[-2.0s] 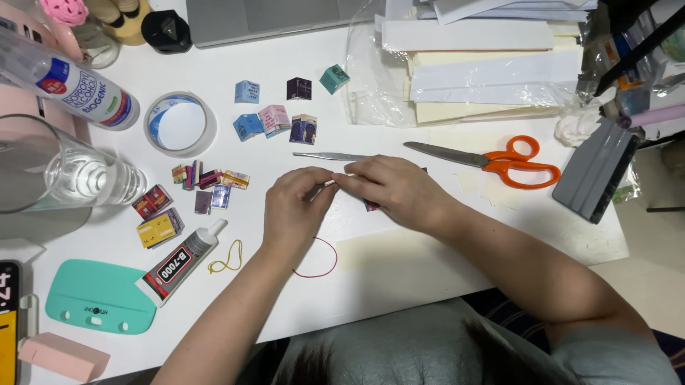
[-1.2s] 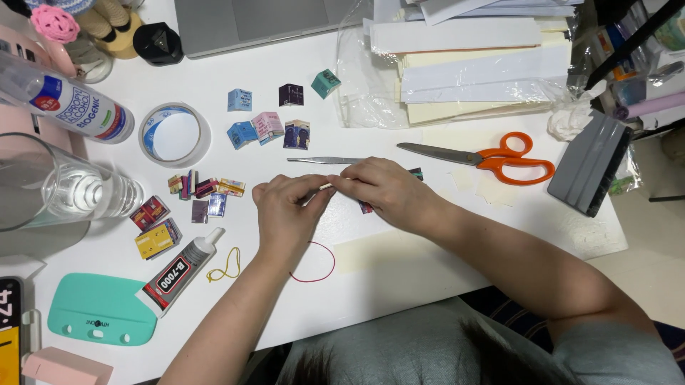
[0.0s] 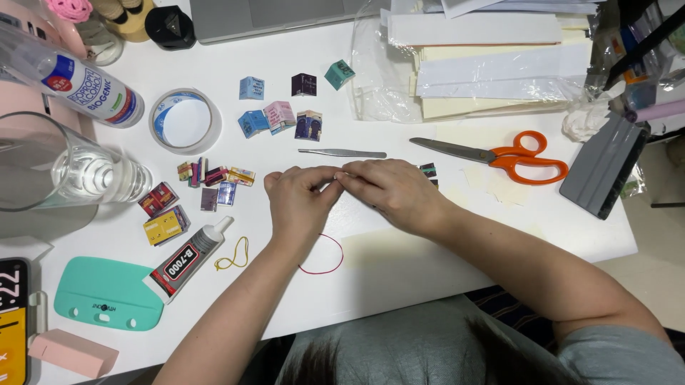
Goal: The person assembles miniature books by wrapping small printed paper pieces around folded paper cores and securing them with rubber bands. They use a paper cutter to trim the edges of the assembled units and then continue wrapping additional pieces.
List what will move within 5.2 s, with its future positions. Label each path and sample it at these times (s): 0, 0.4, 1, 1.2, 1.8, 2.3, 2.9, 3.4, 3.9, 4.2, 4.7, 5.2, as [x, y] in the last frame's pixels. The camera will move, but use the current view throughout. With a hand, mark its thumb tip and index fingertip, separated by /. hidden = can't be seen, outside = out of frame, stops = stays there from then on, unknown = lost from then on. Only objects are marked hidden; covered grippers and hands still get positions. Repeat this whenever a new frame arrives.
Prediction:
cream folded paper strip stack: [339, 175] [366, 167] [353, 171] [351, 171] [347, 173] [345, 173] [372, 165] [336, 167] [330, 168] [335, 173] [328, 172] [325, 172]
small dark purple miniature book cover: [323, 186] [324, 184] [326, 184] [325, 185] [322, 184] [322, 185] [326, 183] [301, 179] [302, 182] stops
left hand: [345, 177]/[343, 177] [342, 179]/[342, 176] [344, 179]/[345, 176] [345, 178]/[344, 173] [345, 180]/[344, 174] [343, 180]/[343, 174] [344, 181]/[344, 175] [317, 180]/[317, 173] [325, 183]/[327, 170] stops
right hand: [355, 187]/[340, 178] [385, 172]/[379, 153] [370, 170]/[361, 163] [368, 169]/[359, 165] [359, 174]/[349, 167] [357, 175]/[348, 167] [397, 161]/[386, 143] [373, 172]/[352, 157] [369, 178]/[346, 168] [372, 179]/[352, 172] [356, 175]/[337, 169] [344, 176]/[335, 175]

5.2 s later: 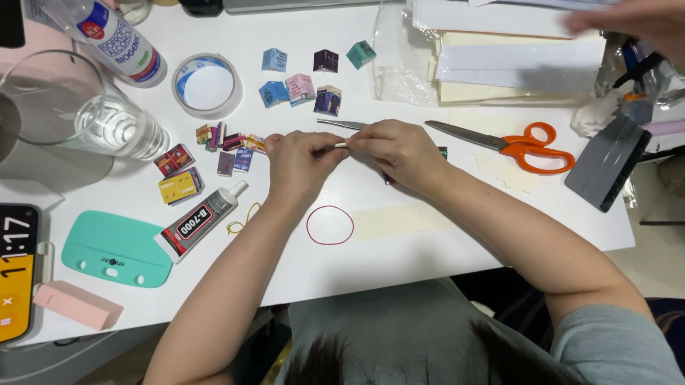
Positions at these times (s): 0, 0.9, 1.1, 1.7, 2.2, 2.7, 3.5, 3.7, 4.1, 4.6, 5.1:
cream folded paper strip stack: [342, 144] [344, 149] [348, 152] [355, 147] [355, 147] [363, 139] [366, 153] [366, 153] [368, 153] [371, 155] [385, 136]
small dark purple miniature book cover: [323, 151] hidden hidden hidden hidden hidden [357, 152] [357, 153] [359, 153] [360, 155] [343, 137]
left hand: [343, 153]/[344, 144] [345, 156]/[337, 132] [344, 157]/[338, 131] [342, 154]/[338, 145] [341, 155]/[340, 149] [345, 148]/[344, 147] [358, 159]/[354, 156] [359, 159]/[355, 157] [361, 160]/[356, 159] [368, 162]/[363, 155] [358, 146]/[350, 131]
right hand: [361, 149]/[352, 148] [350, 148]/[346, 144] [352, 151]/[345, 146] [348, 147]/[342, 144] [346, 150]/[342, 149] [357, 148]/[351, 123] [380, 138]/[366, 142] [382, 138]/[366, 144] [380, 140]/[369, 144] [385, 146]/[374, 146] [401, 132]/[399, 136]

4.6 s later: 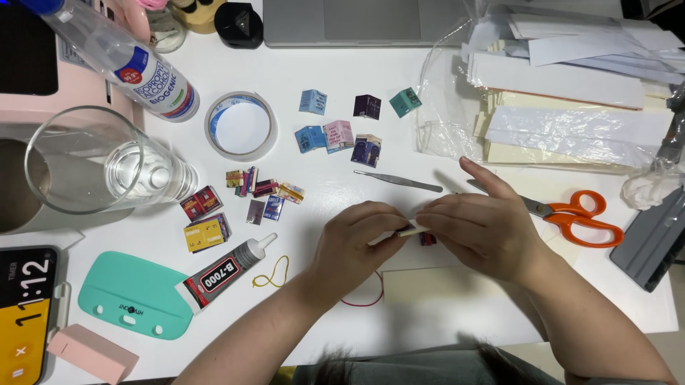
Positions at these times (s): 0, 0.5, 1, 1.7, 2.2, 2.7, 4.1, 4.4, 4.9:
cream folded paper strip stack: [415, 229] [433, 210] [459, 193] [475, 191] [447, 231] [436, 222] [426, 231] [428, 214] [419, 217]
small dark purple miniature book cover: [404, 228] [384, 203] [390, 125] stops
black-purple miniature book cover with white lettering: [366, 106] [366, 106] hidden hidden [422, 220] [416, 221] hidden [408, 210] [413, 211]
left hand: [409, 231]/[405, 226] [399, 212]/[392, 195] [379, 106]/[378, 102] [389, 170]/[408, 166] [417, 230]/[436, 185] [417, 238]/[428, 209] [420, 231]/[421, 227] [419, 218]/[416, 212] [417, 219]/[410, 207]
right hand: [432, 223]/[421, 222] [451, 210]/[448, 213] [472, 197]/[472, 198] [492, 193]/[491, 197] [463, 226]/[454, 226] [451, 224]/[448, 227] [449, 224]/[436, 223] [434, 224]/[444, 203] [419, 223]/[427, 198]

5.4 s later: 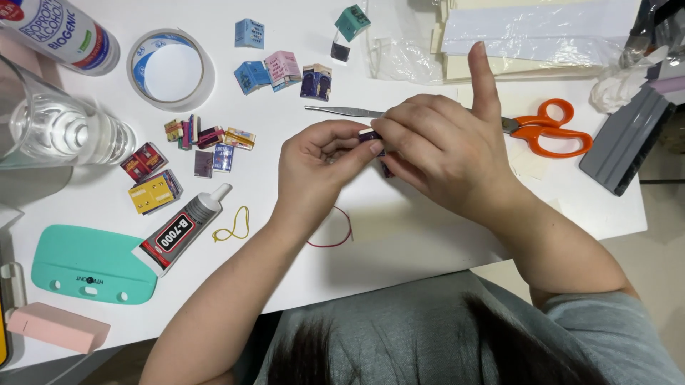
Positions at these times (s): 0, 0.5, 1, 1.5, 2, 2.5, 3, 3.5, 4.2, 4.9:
cream folded paper strip stack: [369, 132] [371, 130] [368, 129] [370, 137] [372, 139] [432, 132] [423, 133] [424, 156] [390, 167] [379, 161]
black-purple miniature book cover with white lettering: [369, 138] [371, 137] [363, 134] [370, 142] [372, 145] [367, 156] [374, 170] [385, 177] [378, 167] [370, 161]
left hand: [377, 146]/[368, 130] [379, 149]/[369, 130] [373, 142]/[361, 133] [379, 150]/[369, 139] [379, 153]/[373, 142] [379, 159]/[367, 153] [383, 166]/[373, 172] [391, 174]/[381, 179] [385, 166]/[379, 166] [386, 165]/[371, 164]
right hand: [378, 137]/[381, 121] [380, 137]/[381, 117] [376, 147]/[380, 114] [372, 146]/[376, 124] [371, 158]/[375, 128] [374, 155]/[372, 154] [373, 166]/[373, 165] [422, 260]/[416, 122] [412, 196]/[391, 132] [403, 181]/[386, 128]

